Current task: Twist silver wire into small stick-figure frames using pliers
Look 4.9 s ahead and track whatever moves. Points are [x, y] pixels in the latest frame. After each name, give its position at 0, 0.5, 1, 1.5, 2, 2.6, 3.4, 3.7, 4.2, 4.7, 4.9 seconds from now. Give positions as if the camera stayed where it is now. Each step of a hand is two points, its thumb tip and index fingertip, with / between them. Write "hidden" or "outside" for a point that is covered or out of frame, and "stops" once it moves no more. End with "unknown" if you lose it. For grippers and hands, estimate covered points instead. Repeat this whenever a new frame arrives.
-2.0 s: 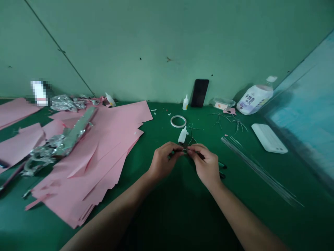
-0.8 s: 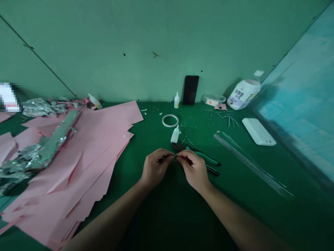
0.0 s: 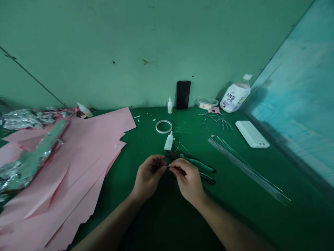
left hand: [166, 166]/[164, 159] [167, 167]/[164, 160] [167, 167]/[167, 163] [166, 170]/[164, 161] [164, 165]/[161, 161] [165, 167]/[164, 160] [166, 175]/[163, 164] [166, 172]/[164, 163] stops
right hand: [173, 167]/[168, 169] [172, 167]/[170, 168] [171, 166]/[169, 167] [173, 165]/[172, 164] [172, 167]/[171, 164] [170, 173]/[169, 159] [166, 177]/[166, 164] [168, 175]/[166, 163] [167, 176]/[167, 163] [168, 175]/[165, 163] [169, 174]/[165, 164]

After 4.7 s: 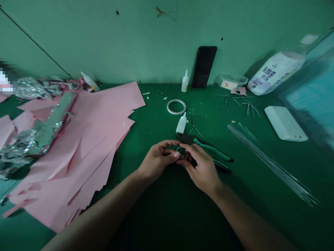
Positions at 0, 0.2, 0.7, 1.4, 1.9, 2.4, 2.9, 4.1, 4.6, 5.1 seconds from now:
small silver wire ring: [182, 153] [182, 153] [182, 153] [171, 167] [171, 167] [171, 167] [171, 167] [171, 167] [167, 165] [144, 146]
silver wire stick figure: [193, 124] [193, 124] [193, 124] [193, 124] [193, 124] [193, 124] [193, 124] [193, 124] [195, 123] [204, 128]
left hand: [180, 153]/[179, 144] [181, 155]/[180, 145] [181, 156]/[181, 147] [153, 132]/[148, 144] [146, 126]/[143, 142] [150, 146]/[148, 158] outside [141, 173]/[138, 154] [165, 170]/[167, 170] [123, 149]/[137, 156]
right hand: [180, 159]/[178, 145] [181, 158]/[177, 147] [183, 157]/[176, 147] [169, 174]/[171, 152] [167, 173]/[171, 161] [208, 153]/[203, 148] [270, 163]/[261, 159] [193, 145]/[199, 141] [194, 121]/[196, 119] [231, 141]/[217, 140]

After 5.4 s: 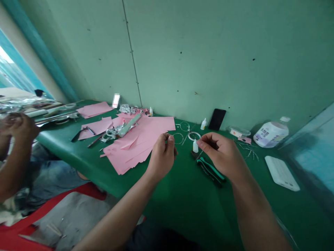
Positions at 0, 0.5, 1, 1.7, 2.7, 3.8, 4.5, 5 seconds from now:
small silver wire ring: [178, 139] [183, 148] [195, 159] [192, 160] [203, 166] [191, 154] [187, 152] [187, 151]
silver wire stick figure: [188, 136] [199, 136] [206, 131] [210, 136] [214, 141] [199, 149] [189, 157] [187, 155]
left hand: [172, 136]/[173, 142] [176, 145]/[177, 151] [193, 152]/[193, 160] [188, 155]/[189, 159] [197, 160]/[196, 168] [185, 154]/[185, 159] [181, 151]/[181, 154] [191, 158]/[183, 155]
right hand: [198, 141]/[199, 144] [200, 138]/[198, 137] [206, 133]/[203, 133] [206, 134]/[206, 130] [217, 137]/[213, 146] [198, 152]/[204, 146] [185, 156]/[177, 148] [185, 155]/[182, 146]

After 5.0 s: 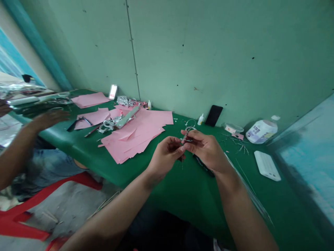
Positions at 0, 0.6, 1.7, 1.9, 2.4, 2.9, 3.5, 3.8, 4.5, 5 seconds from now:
small silver wire ring: [185, 141] [184, 135] [192, 130] [195, 128] [196, 137] [193, 142] [189, 143] stops
silver wire stick figure: [185, 144] [185, 137] [191, 131] [191, 131] [189, 143] [187, 144] [187, 142] [189, 144] stops
left hand: [189, 147]/[181, 144] [184, 141]/[182, 145] [190, 126]/[193, 126] [189, 126]/[188, 127] [194, 138]/[197, 135] [190, 142]/[193, 143] [192, 138]/[192, 139] stops
right hand: [184, 144]/[181, 136] [182, 139]/[180, 137] [190, 132]/[191, 129] [191, 133]/[193, 130] [191, 140]/[193, 136] [189, 145]/[190, 142] [186, 145]/[189, 143] stops

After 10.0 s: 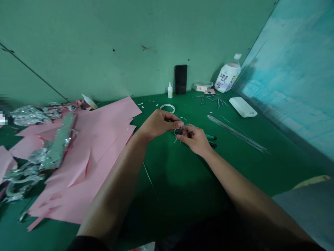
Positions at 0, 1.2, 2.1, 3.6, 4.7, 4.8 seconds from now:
right hand: [175, 136]/[178, 135] [175, 136]/[179, 135] [175, 137]/[178, 135] [174, 137]/[175, 129] stops

